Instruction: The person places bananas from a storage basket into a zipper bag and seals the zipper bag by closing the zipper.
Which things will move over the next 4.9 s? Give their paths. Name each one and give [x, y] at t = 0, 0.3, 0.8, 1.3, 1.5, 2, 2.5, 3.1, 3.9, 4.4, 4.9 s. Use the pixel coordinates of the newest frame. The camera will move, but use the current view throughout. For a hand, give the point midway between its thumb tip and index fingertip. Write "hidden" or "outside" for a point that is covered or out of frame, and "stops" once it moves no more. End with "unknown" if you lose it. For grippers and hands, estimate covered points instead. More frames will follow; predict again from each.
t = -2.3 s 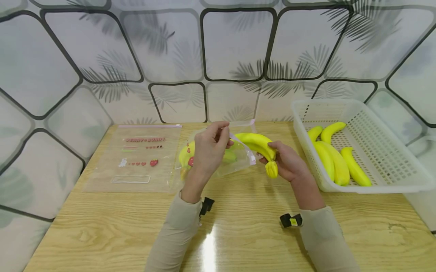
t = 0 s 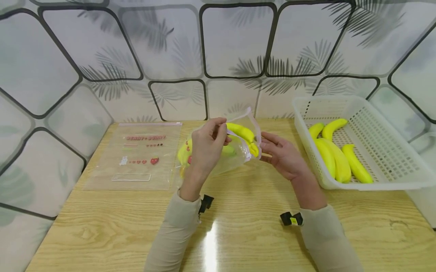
clear zipper bag with pink print: [221, 150] [224, 149] [223, 149] [221, 147] [218, 146] [224, 140] [221, 137] [228, 146] [213, 151] [228, 153] [228, 150]
yellow banana with knobby end: [240, 131] [238, 133] [236, 132] [233, 128] [231, 125] [230, 116] [222, 113] [224, 123] [219, 134] [235, 138] [239, 133]
left hand: [227, 123] [227, 123] [224, 122] [213, 112] [206, 105] [194, 97] [179, 87] [180, 119] [211, 108] [236, 112] [237, 125]
right hand: [260, 138] [260, 138] [259, 137] [258, 134] [259, 126] [254, 103] [254, 91] [251, 94] [258, 133] [265, 151] [267, 145]

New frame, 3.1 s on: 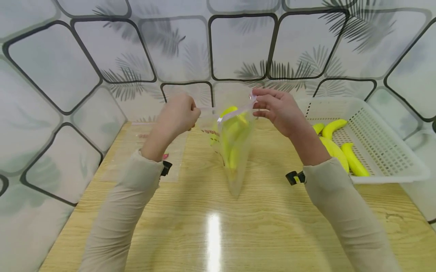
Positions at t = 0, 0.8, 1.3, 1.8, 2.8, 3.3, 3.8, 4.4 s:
clear zipper bag with pink print: [232, 140] [219, 145] [232, 147] [232, 145] [229, 143] stops
yellow banana with knobby end: [230, 119] [225, 130] [239, 134] [243, 129] hidden hidden hidden hidden
yellow banana: [338, 154] [338, 154] [338, 154] [338, 154] [338, 154] [338, 154] [330, 140] [320, 122]
left hand: [191, 115] [218, 106] [240, 110] [241, 122] stops
right hand: [253, 94] [260, 130] [267, 147] [269, 141] [281, 134] [341, 145] unknown

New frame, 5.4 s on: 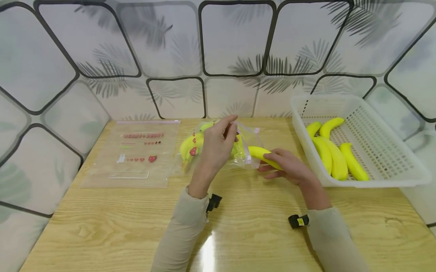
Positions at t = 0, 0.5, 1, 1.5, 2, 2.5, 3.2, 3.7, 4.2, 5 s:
yellow banana: [263, 155] [263, 154] [263, 154] [262, 152] [264, 147] [260, 146] [239, 145] [233, 138] [231, 157] [229, 165]
left hand: [237, 121] [238, 121] [236, 121] [237, 121] [235, 120] [233, 119] [221, 104] [203, 87] [200, 93] [198, 98]
right hand: [263, 156] [264, 151] [262, 154] [265, 150] [268, 145] [270, 140] [263, 131] [254, 110] [250, 99] [241, 135]

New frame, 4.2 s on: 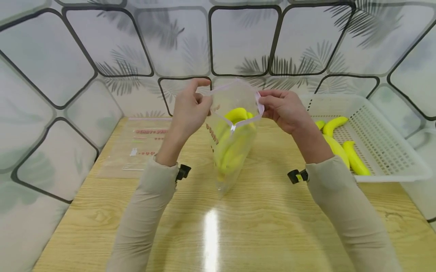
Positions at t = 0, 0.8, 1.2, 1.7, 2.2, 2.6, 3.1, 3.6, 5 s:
clear zipper bag with pink print: [232, 138] [232, 140] [229, 140] [227, 140] [232, 142] [238, 141] [240, 140] [242, 140] [238, 145]
yellow banana: [238, 150] [236, 156] [232, 159] [234, 157] [245, 159] [249, 158] [255, 154] stops
left hand: [209, 91] [208, 96] [204, 96] [200, 96] [199, 97] [203, 107] [196, 109] [197, 110] [189, 111]
right hand: [256, 97] [247, 129] [235, 133] [241, 132] [261, 126] [270, 121] [280, 112] [278, 126] [284, 118]

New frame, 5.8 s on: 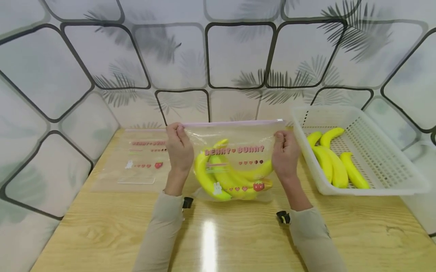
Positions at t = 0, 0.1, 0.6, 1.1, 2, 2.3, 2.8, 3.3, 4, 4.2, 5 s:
left hand: [182, 127] [182, 127] [190, 127] [189, 127] [268, 136] [271, 141] [265, 138] [262, 140] [262, 138] [257, 135] [256, 135]
right hand: [277, 133] [278, 131] [283, 128] [285, 130] [272, 139] [267, 143] [270, 141] [265, 141] [268, 138] [272, 135] [271, 133]

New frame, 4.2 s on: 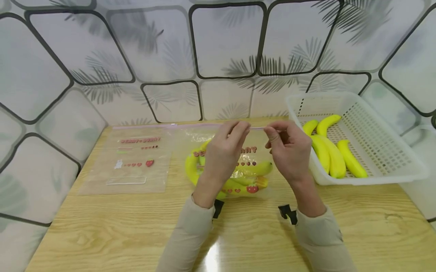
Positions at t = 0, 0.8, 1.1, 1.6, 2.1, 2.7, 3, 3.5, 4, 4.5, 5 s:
clear zipper bag with pink print: [223, 161] [227, 160] [228, 160] [232, 160] [240, 160] [243, 161] [241, 160] [244, 159] [241, 158] stops
left hand: [249, 129] [248, 129] [248, 131] [246, 130] [245, 131] [237, 133] [229, 132] [220, 131] [215, 131] [212, 130] [205, 129]

